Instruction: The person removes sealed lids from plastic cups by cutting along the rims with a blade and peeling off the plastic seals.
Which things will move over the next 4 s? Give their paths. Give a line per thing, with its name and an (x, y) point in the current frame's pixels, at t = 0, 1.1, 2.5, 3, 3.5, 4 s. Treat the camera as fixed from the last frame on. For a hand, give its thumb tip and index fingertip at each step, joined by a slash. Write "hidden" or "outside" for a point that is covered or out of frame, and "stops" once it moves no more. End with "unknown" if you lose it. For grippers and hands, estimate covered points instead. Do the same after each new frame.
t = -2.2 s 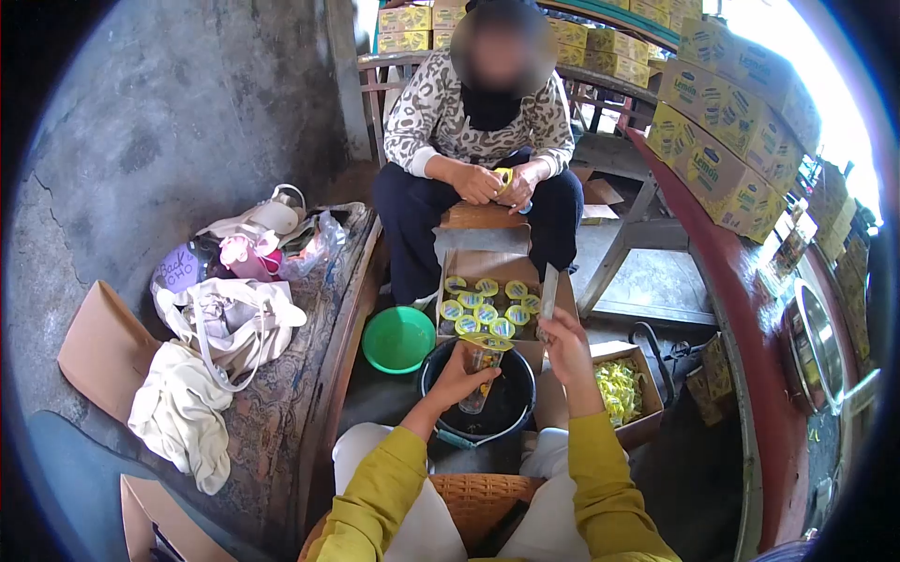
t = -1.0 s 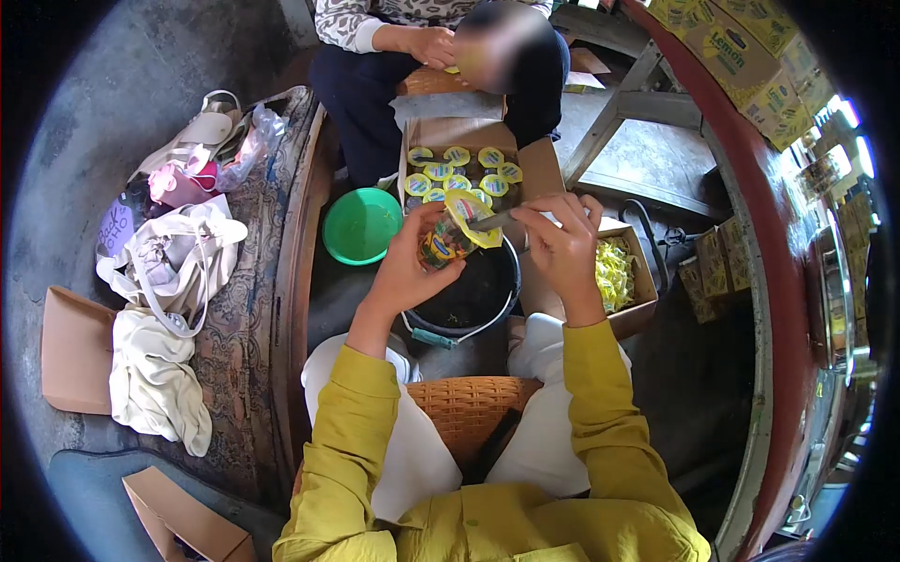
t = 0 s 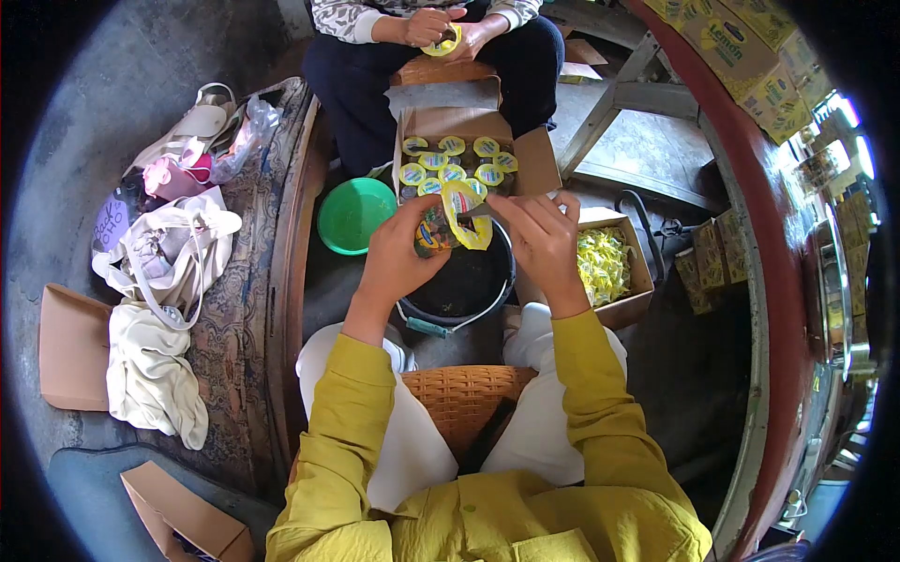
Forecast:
clear plastic cup with yellow rim: (443, 225) (443, 236) (462, 270) (457, 233) (457, 247) (444, 265)
flat metal blade: (480, 209) (486, 209) (496, 227) (500, 212) (494, 226) (492, 233)
yellow plastic lid seal: (465, 209) (465, 213) (486, 233) (478, 218) (476, 228) (470, 236)
left hand: (445, 247)/(436, 202) (455, 267)/(446, 212) (461, 299)/(490, 262) (471, 269)/(452, 209) (466, 286)/(463, 228) (455, 301)/(469, 253)
right hand: (514, 219)/(499, 196) (507, 220)/(511, 185) (517, 228)/(519, 189) (517, 223)/(516, 184) (515, 231)/(509, 190) (510, 237)/(504, 201)

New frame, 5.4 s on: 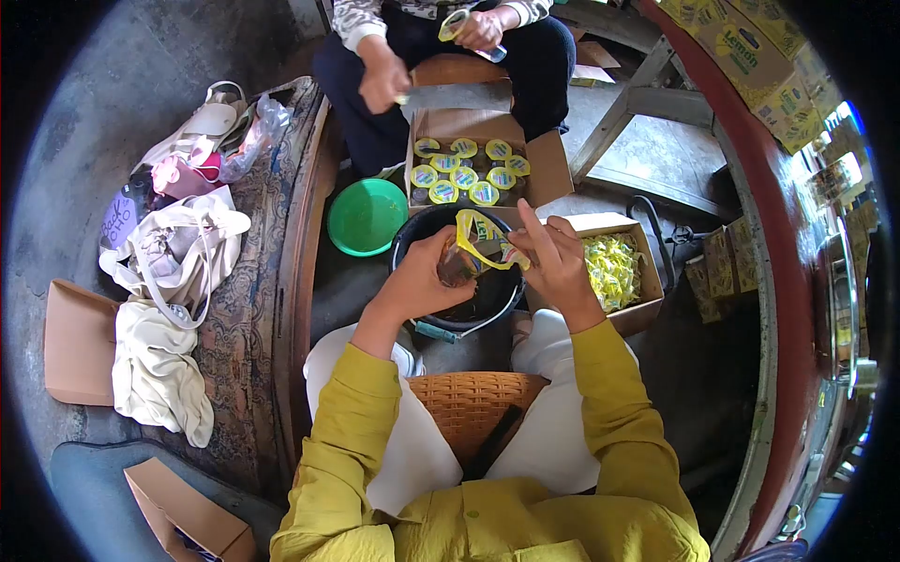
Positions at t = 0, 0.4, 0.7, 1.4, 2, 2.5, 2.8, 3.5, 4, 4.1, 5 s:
clear plastic cup with yellow rim: (467, 253) (463, 286) (461, 295) (469, 258) (470, 272) (463, 298) (456, 302) (474, 295) (477, 249) (475, 252) (457, 274)
flat metal blade: (506, 240) (503, 251) (507, 254) (497, 260) (500, 256) (504, 260) (509, 255) (606, 238) (603, 247) (584, 229) (518, 247)
yellow plastic lid seal: (487, 237) (495, 261) (502, 271) (487, 249) (496, 266) (499, 279) (496, 282) (619, 240) hidden hidden hidden
left hand: (476, 286)/(471, 238) (473, 324)/(486, 278) (455, 341)/(498, 308) (477, 288)/(470, 242) (476, 310)/(480, 257) (467, 342)/(492, 314) (450, 342)/(492, 320) (458, 347)/(495, 291) (494, 295)/(484, 231) (494, 289)/(478, 226) (460, 314)/(442, 245)
right hand: (522, 242)/(522, 202) (521, 252)/(516, 217) (523, 259)/(517, 221) (525, 241)/(521, 201) (516, 251)/(512, 212) (516, 267)/(504, 239) (514, 279)/(508, 266) (625, 244)/(621, 234) (608, 259)/(609, 245) (599, 251)/(595, 235) (553, 254)/(552, 250)

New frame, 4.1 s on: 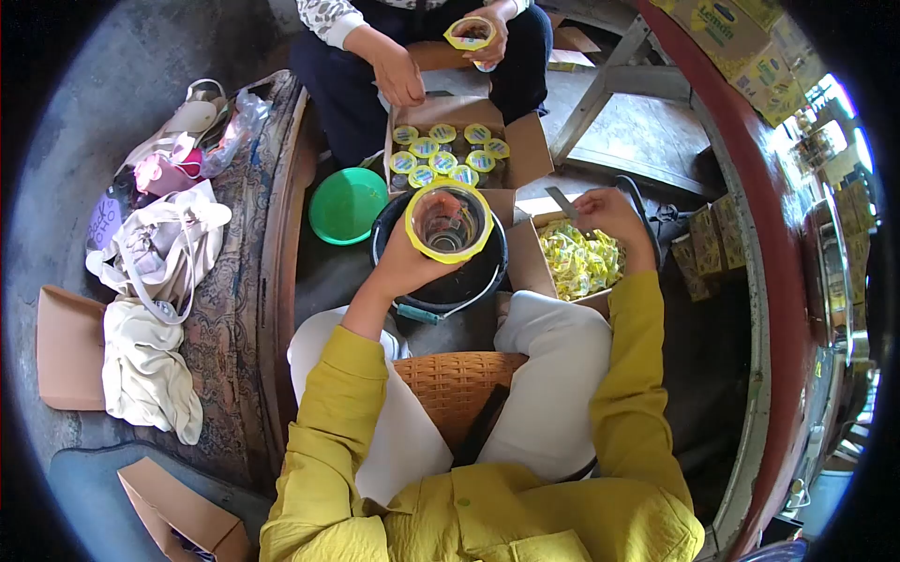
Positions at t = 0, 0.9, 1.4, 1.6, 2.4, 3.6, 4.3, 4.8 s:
clear plastic cup with yellow rim: (449, 223) (429, 243) (442, 247) (445, 249) (443, 250) (401, 219) (418, 225) (422, 227)
flat metal blade: (562, 202) (486, 210) (465, 223) (465, 225) (458, 239) (478, 212) (486, 221) (487, 220)
left hand: (469, 261)/(450, 198) (434, 285)/(413, 215) (432, 292)/(429, 216) (435, 292)/(432, 216) (458, 293)/(442, 226) (434, 265)/(385, 197) (466, 274)/(401, 196) (463, 262)/(393, 190)
right hand: (578, 224)/(574, 208) (524, 216)/(521, 211) (513, 220)/(507, 215) (510, 222)/(504, 216) (498, 240)/(490, 226) (489, 232)/(496, 221) (487, 242)/(498, 236) (479, 248)/(494, 243)

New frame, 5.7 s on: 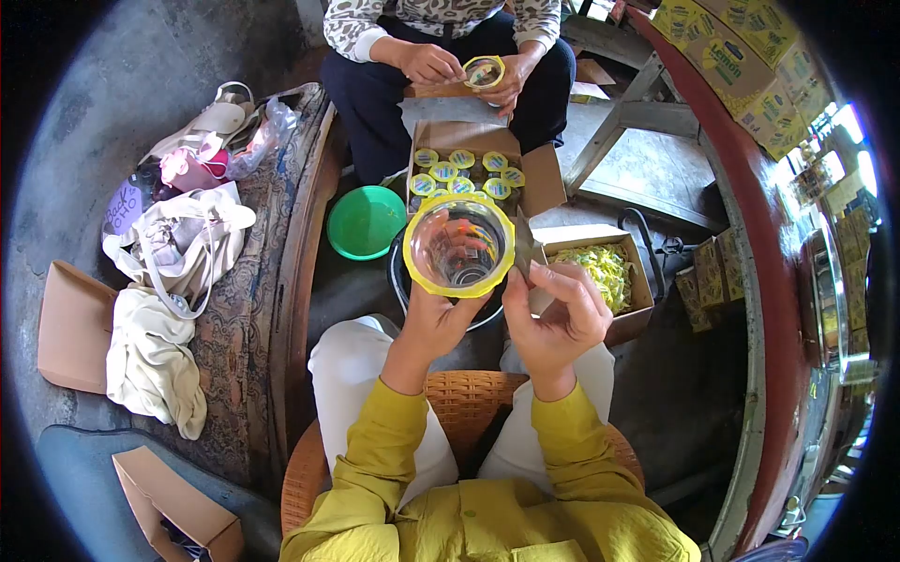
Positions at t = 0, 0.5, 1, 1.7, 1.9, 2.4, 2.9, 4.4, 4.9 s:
clear plastic cup with yellow rim: (458, 246) (468, 250) stops
flat metal blade: (523, 243) (531, 241) (541, 233) (538, 228) (529, 230) (551, 231) (529, 236) stops
left hand: (495, 287)/(441, 213) (500, 291)/(447, 215) (506, 298)/(461, 221) (498, 301)/(462, 223) (495, 298)/(457, 218) (487, 293)/(470, 219) stops
right hand: (514, 271)/(531, 269) (519, 266)/(534, 265) (530, 260)/(545, 260) (527, 258)/(542, 251) (525, 261)/(539, 254) (530, 264)/(549, 253) (516, 265)/(531, 264) (518, 263)/(533, 259) (521, 264)/(537, 260)

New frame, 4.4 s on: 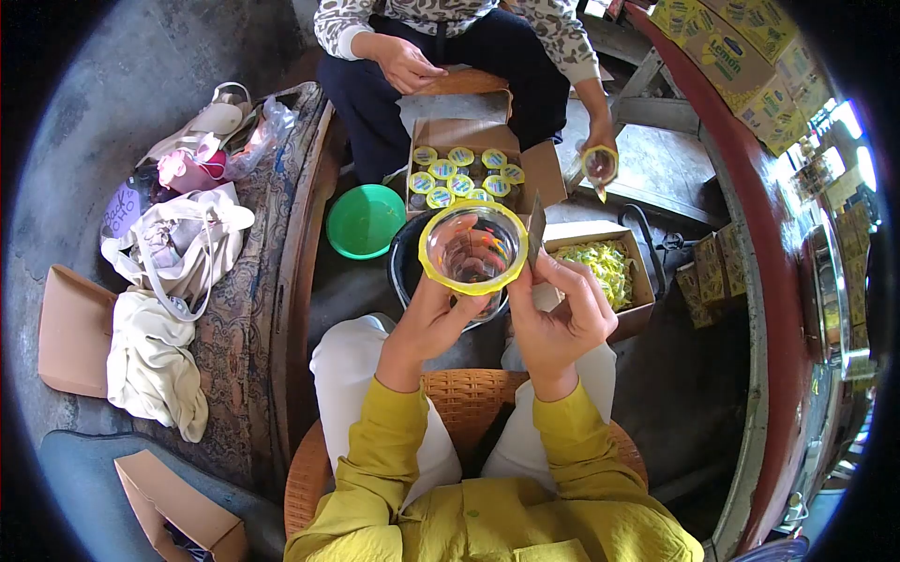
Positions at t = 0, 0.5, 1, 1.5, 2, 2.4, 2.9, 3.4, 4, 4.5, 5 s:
flat metal blade: (536, 232) (537, 230) (537, 232) (539, 228) (543, 226) (538, 229) (545, 226) (527, 233) (554, 226) (532, 232) (536, 231)
right hand: (521, 261)/(536, 257) (524, 262)/(540, 258) (527, 260)/(542, 253) (525, 261)/(542, 250) (529, 256)/(544, 247) (525, 259)/(541, 251) (529, 260)/(545, 251) (519, 267)/(535, 261) (538, 258)/(553, 249) (526, 261)/(538, 258) (531, 262)/(543, 256)

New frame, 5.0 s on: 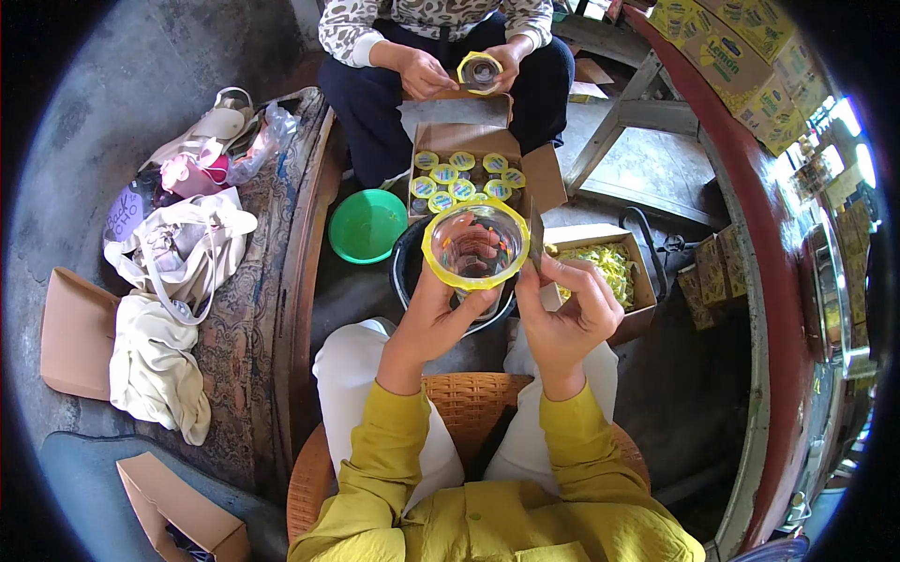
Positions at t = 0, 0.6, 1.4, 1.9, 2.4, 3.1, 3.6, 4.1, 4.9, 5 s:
clear plastic cup with yellow rim: (475, 249) (481, 254) (480, 257) (482, 260) (465, 250) (456, 244) (459, 246) (464, 245) (472, 257) (474, 259)
flat metal blade: (536, 235) (539, 232) (537, 224) (537, 231) (533, 233) (515, 241) (516, 243) (523, 233) stops
left hand: (498, 294)/(471, 220) (497, 295)/(474, 223) (493, 300)/(477, 229) (505, 308)/(473, 228) (488, 287)/(460, 216) (483, 282)/(448, 211) (485, 289)/(447, 214) (488, 289)/(450, 214) (496, 298)/(469, 225) (497, 303)/(470, 227)

